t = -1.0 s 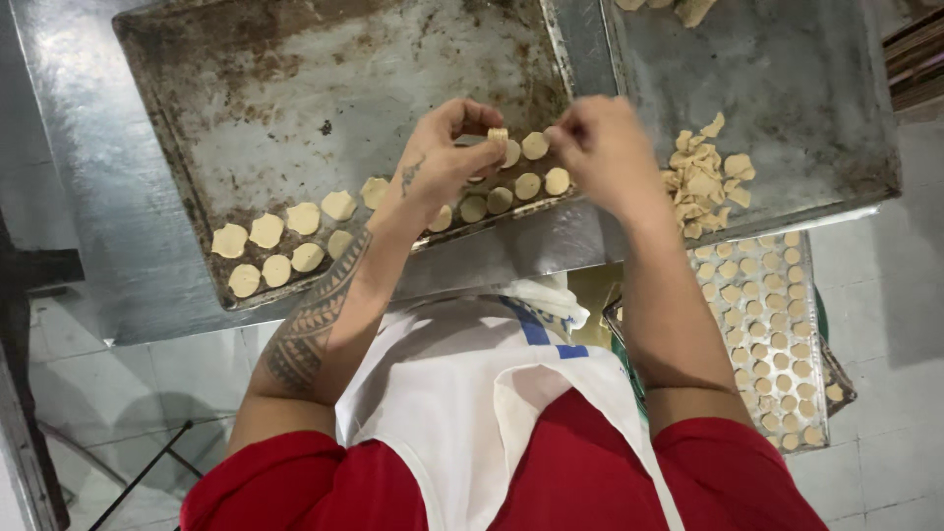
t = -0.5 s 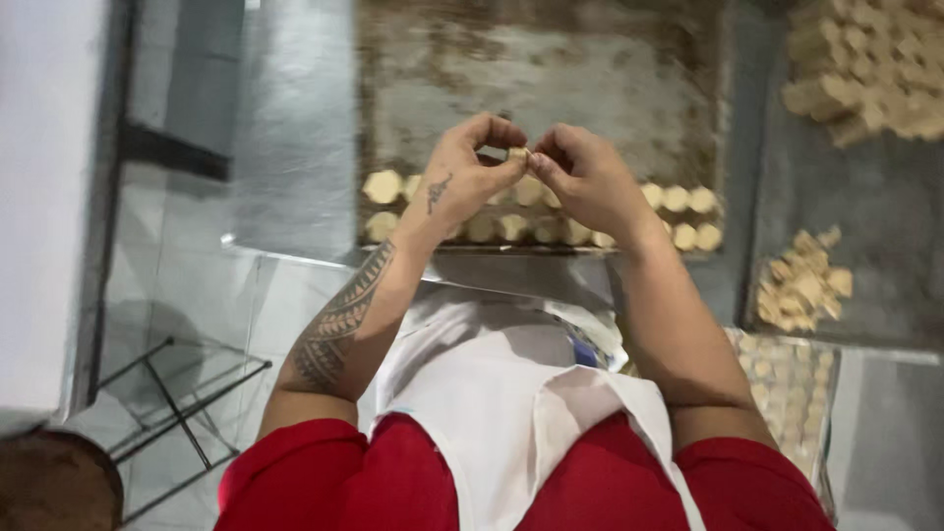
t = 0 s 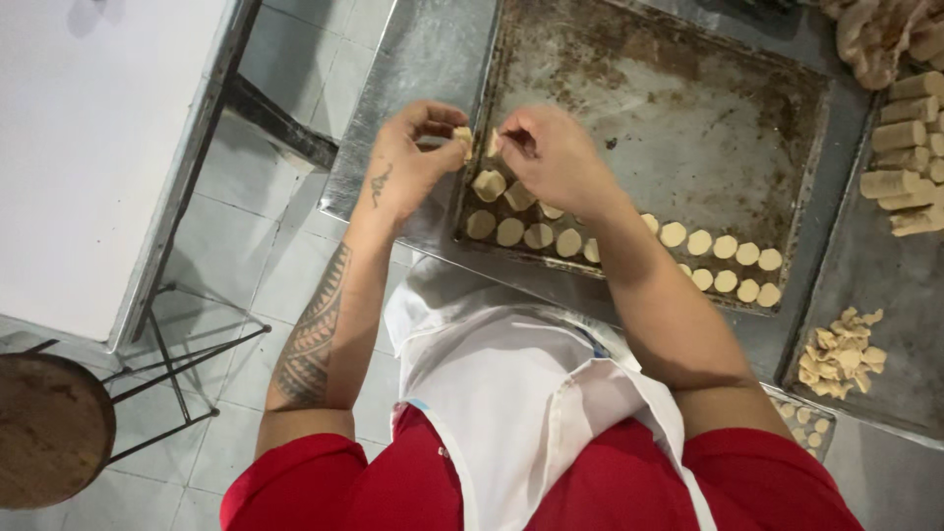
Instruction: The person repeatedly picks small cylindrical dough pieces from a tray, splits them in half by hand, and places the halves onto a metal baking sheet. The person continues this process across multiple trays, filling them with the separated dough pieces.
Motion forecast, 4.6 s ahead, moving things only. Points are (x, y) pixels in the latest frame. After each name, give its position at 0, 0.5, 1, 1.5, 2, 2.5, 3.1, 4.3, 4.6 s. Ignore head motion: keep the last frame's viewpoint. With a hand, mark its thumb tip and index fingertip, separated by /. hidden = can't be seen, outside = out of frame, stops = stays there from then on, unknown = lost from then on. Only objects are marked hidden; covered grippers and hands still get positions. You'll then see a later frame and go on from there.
short sliced dough piece: (463, 139) (490, 142) (498, 139) (502, 155) (530, 163) (539, 163) (556, 167) (589, 171) (597, 179)
round dough slice: hidden hidden hidden (516, 159) hidden hidden hidden (466, 152) (466, 152)
left hand: (463, 144)/(462, 120) (492, 148)/(488, 126) (494, 140)/(494, 139) (505, 154)/(508, 146) (539, 163)/(534, 146) (541, 167)/(538, 150) (555, 178)/(558, 158) (593, 178)/(588, 154) (587, 182)/(587, 155)
right hand: (503, 147)/(511, 141) (509, 146)/(519, 142) (511, 143)/(519, 142) (520, 155)/(532, 149) (545, 161)/(548, 167) (560, 171)/(571, 163) (560, 171)/(568, 170) (591, 175)/(605, 175) (619, 183)/(640, 188)

